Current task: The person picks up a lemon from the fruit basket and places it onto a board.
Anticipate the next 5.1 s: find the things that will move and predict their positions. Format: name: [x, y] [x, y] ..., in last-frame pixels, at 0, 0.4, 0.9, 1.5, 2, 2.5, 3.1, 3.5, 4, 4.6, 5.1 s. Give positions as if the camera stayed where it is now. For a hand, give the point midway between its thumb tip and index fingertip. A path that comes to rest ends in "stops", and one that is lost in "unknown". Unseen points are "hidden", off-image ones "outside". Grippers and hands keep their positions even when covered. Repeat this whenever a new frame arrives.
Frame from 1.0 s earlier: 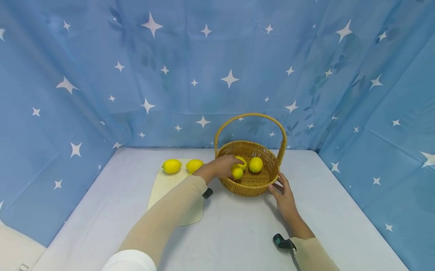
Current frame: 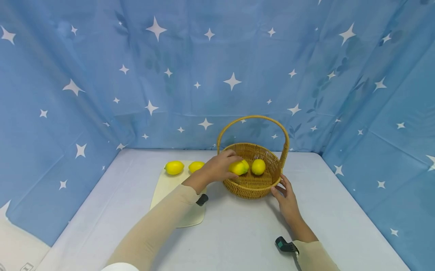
yellow lemon: [237, 168] [231, 167] [212, 169] [192, 171] [181, 172] [176, 176] [172, 179] [173, 181] stops
left hand: [244, 170] [237, 170] [219, 171] [199, 173] [188, 174] [181, 178] [178, 180] [179, 182] stops

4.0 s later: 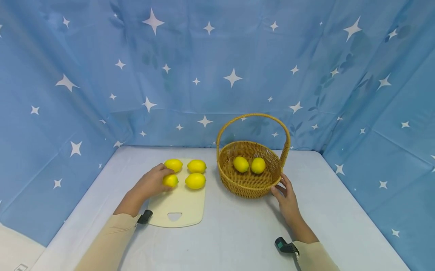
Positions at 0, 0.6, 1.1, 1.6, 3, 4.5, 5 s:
left hand: [176, 182] [177, 182] [176, 184] [177, 183] [229, 180] [249, 170] [248, 170]

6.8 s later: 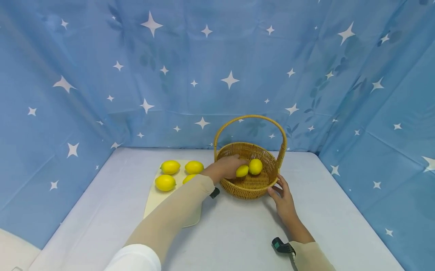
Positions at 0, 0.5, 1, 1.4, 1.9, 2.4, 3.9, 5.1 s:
yellow lemon: [241, 171] [243, 169] [243, 169] [239, 172] [224, 179] [205, 186] [193, 200] [192, 202]
left hand: [247, 170] [249, 169] [248, 169] [242, 172] [228, 178] [210, 186] [197, 201] [196, 203]

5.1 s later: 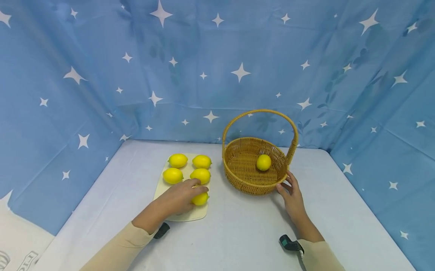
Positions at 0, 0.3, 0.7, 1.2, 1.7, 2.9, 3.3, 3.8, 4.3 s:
left hand: [203, 198] [206, 201] [206, 202] [214, 196] [246, 184] [277, 168] [281, 170] [286, 171] [276, 165]

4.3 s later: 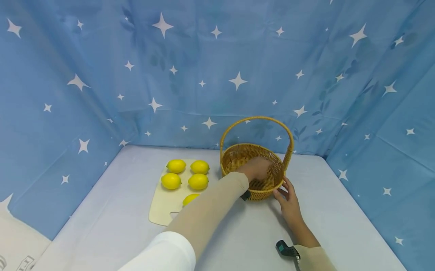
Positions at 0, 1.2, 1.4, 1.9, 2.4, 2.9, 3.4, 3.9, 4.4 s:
yellow lemon: hidden hidden [251, 174] [250, 170] [253, 168] [249, 164] [235, 170] [220, 176] [203, 179]
left hand: [274, 170] [253, 178] [253, 176] [258, 166] [258, 164] [252, 162] [238, 169] [222, 174] [207, 180]

